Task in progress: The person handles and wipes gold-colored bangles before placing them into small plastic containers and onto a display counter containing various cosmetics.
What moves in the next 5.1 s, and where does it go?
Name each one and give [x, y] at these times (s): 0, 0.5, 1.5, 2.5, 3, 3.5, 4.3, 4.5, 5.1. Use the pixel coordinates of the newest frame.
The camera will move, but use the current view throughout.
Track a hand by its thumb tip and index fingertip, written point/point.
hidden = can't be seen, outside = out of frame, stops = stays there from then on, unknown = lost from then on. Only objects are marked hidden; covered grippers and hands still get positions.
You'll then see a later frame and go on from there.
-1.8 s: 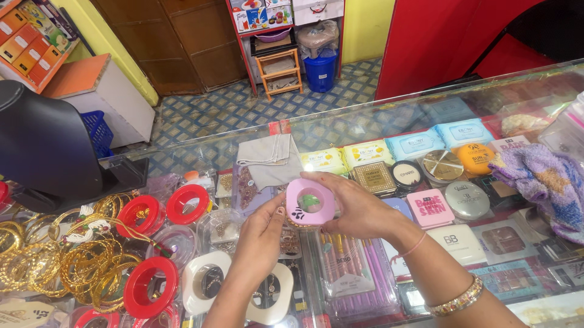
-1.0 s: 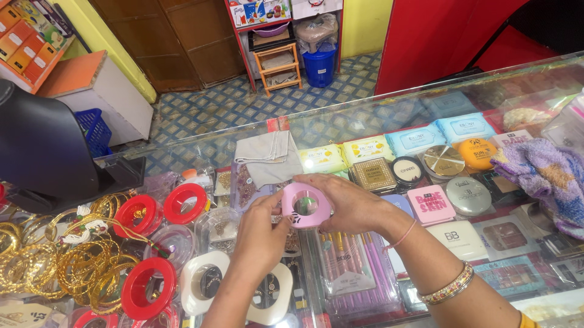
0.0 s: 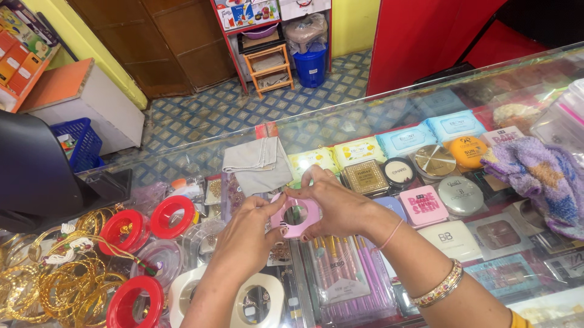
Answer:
pink-lidded bangle box: [296, 216] [294, 215] [296, 203] [281, 208] [311, 197] [362, 164] [358, 171] [357, 171] [362, 170]
left hand: [282, 235]/[285, 195] [287, 232]/[275, 211] [279, 206]/[272, 177] [264, 215]/[258, 183] [290, 198]/[276, 172] [346, 165]/[348, 160] [345, 174]/[342, 171] [345, 174]/[343, 169] [336, 174]/[319, 155]
right hand: [310, 243]/[284, 190] [310, 223]/[303, 196] [311, 187]/[305, 173] [299, 200]/[296, 164] [334, 183]/[319, 172] [386, 150]/[384, 157] [376, 157]/[381, 159] [376, 157]/[381, 160] [358, 157]/[365, 140]

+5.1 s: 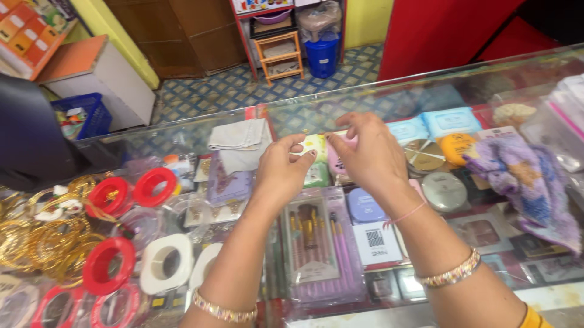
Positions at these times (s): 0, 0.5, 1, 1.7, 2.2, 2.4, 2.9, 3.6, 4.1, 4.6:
stack of gold bangles: [57, 240] [57, 240] [57, 240] [57, 240] [45, 234] [48, 231] [49, 228] [96, 216] [132, 214] [162, 215]
red ring-shaped lid: [109, 265] [109, 265] [114, 259] [113, 257] [81, 271] stops
left hand: [312, 155]/[299, 137] [179, 216]/[174, 183] [130, 288]/[106, 224] [139, 277]/[114, 220] [51, 256]/[42, 247] [60, 250]/[41, 241] [58, 244]/[27, 229] [64, 233]/[58, 194] [102, 229]/[95, 186] [132, 234]/[121, 187]
right hand: [332, 139]/[342, 124] [200, 204]/[200, 190] [148, 268]/[145, 239] [147, 245]/[137, 218] [83, 251]/[58, 239] [85, 259]/[50, 244] [94, 245]/[75, 229] [70, 257]/[90, 197] [110, 246]/[114, 192] [143, 251]/[148, 194]

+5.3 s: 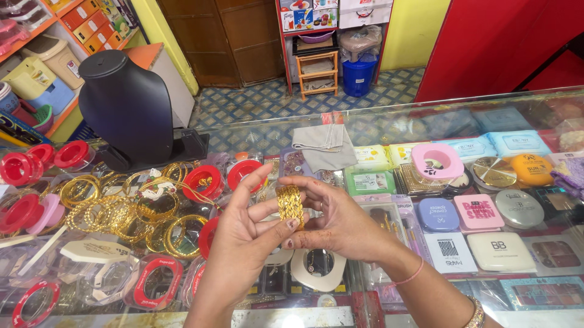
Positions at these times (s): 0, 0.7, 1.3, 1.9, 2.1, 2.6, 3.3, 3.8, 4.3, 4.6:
stack of gold bangles: [290, 207] [285, 221] [282, 225] [293, 200] [290, 201] [282, 197] [301, 182] [320, 179] [344, 170] [345, 167]
red ring-shaped lid: [209, 238] [209, 238] [209, 238] [220, 242] [220, 245] [217, 229] [263, 236] [265, 238] [291, 228] [288, 230]
white square lid with hole: [278, 251] [278, 251] [278, 251] [278, 251] [278, 251] [279, 227] [294, 213] [313, 208] [337, 196] [331, 193]
left hand: [292, 222]/[270, 168] [268, 209]/[283, 204] [276, 217]/[286, 209] [261, 260]/[238, 225] [245, 267]/[213, 226] [233, 253]/[220, 229] [261, 267]/[263, 243] [261, 269]/[265, 236] [285, 266]/[289, 225] [265, 260]/[266, 217]
right hand: [289, 246]/[279, 183] [283, 260]/[274, 189] [278, 265]/[269, 194] [294, 199]/[285, 190] [284, 203]/[279, 195] [279, 195]/[281, 193] [300, 178]/[298, 179] [314, 186]/[316, 172] [338, 177]/[346, 157] [336, 175]/[341, 157]

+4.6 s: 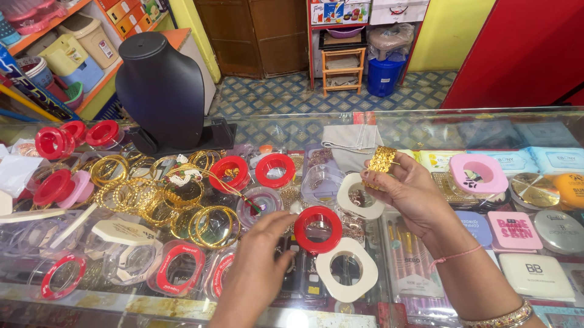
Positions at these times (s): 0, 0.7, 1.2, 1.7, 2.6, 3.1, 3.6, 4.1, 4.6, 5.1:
stack of gold bangles: [380, 167] [307, 192] [270, 218] [308, 197] [404, 172] [452, 204] [420, 216] [415, 218] [423, 213] [432, 214]
clear round container with red label: [221, 276] [221, 276] [232, 272] [263, 255] [373, 221] [439, 227] [431, 219] [420, 221] [423, 217] [429, 217]
left hand: [291, 255]/[294, 211] [182, 250]/[190, 230] [258, 297]/[234, 262] [286, 278]/[258, 245] [378, 257]/[350, 185] [430, 259]/[428, 171] [416, 250]/[421, 170] [419, 250]/[421, 203] [396, 235]/[410, 210] [424, 236]/[433, 226]
right hand: [369, 173]/[374, 156] [298, 193]/[295, 184] [259, 229]/[257, 207] [299, 206]/[301, 184] [396, 191]/[396, 158] [442, 231]/[457, 175] [418, 242]/[444, 189] [415, 240]/[426, 213] [418, 253]/[421, 218] [450, 244]/[440, 211]

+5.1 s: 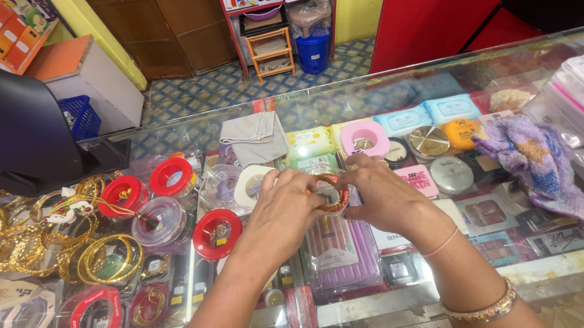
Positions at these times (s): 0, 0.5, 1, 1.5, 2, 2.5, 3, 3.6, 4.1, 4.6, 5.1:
cream square lid with hole: [245, 272] [245, 272] [245, 272] [245, 272] [245, 272] [257, 270] [246, 272] [275, 236] [326, 199] [332, 186] [331, 188]
clear round container with red label: [328, 195] [337, 193] [332, 189] [328, 193] [324, 192] [336, 198] [336, 198] [336, 198] [336, 198] [339, 188] [337, 191]
left hand: [317, 217]/[326, 205] [323, 207]/[330, 205] [326, 223]/[331, 210] [322, 216]/[324, 215] [316, 215]/[331, 212] [276, 257]/[269, 230] [262, 298]/[250, 271] [289, 258]/[276, 234] [335, 230]/[328, 189] [342, 215]/[333, 172] [342, 214]/[332, 174]
right hand: [349, 217]/[338, 187] [358, 210]/[339, 185] [352, 212]/[335, 193] [350, 212]/[336, 198] [333, 212]/[330, 191] [293, 236]/[288, 219] [259, 263]/[254, 242] [286, 220]/[292, 202] [343, 182]/[334, 168] [359, 175]/[339, 164] [355, 178]/[339, 167]

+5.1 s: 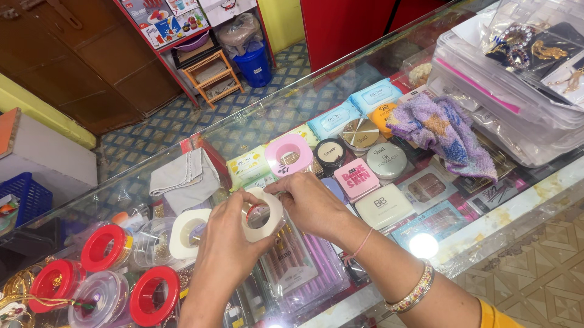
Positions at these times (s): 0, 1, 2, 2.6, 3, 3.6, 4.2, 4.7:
cream square lid with hole: [258, 214] [260, 217] [264, 192] [291, 143] [289, 147] [288, 146] [288, 146] [283, 147]
clear round container with red label: [259, 218] [262, 219] [267, 193] [298, 146] [295, 149] [293, 149] [291, 151] [284, 152]
left hand: [274, 236]/[255, 200] [275, 243]/[253, 196] [283, 211]/[255, 164] [297, 173]/[290, 123] [294, 175]/[287, 126] [273, 150]/[270, 133] [272, 151]/[264, 131] [269, 151]/[259, 129]
right hand: [282, 197]/[267, 189] [282, 207]/[272, 192] [287, 182]/[281, 167] [314, 141]/[311, 130] [310, 144]/[309, 132] [311, 143]/[308, 125] [308, 143]/[305, 120] [297, 136]/[299, 133]

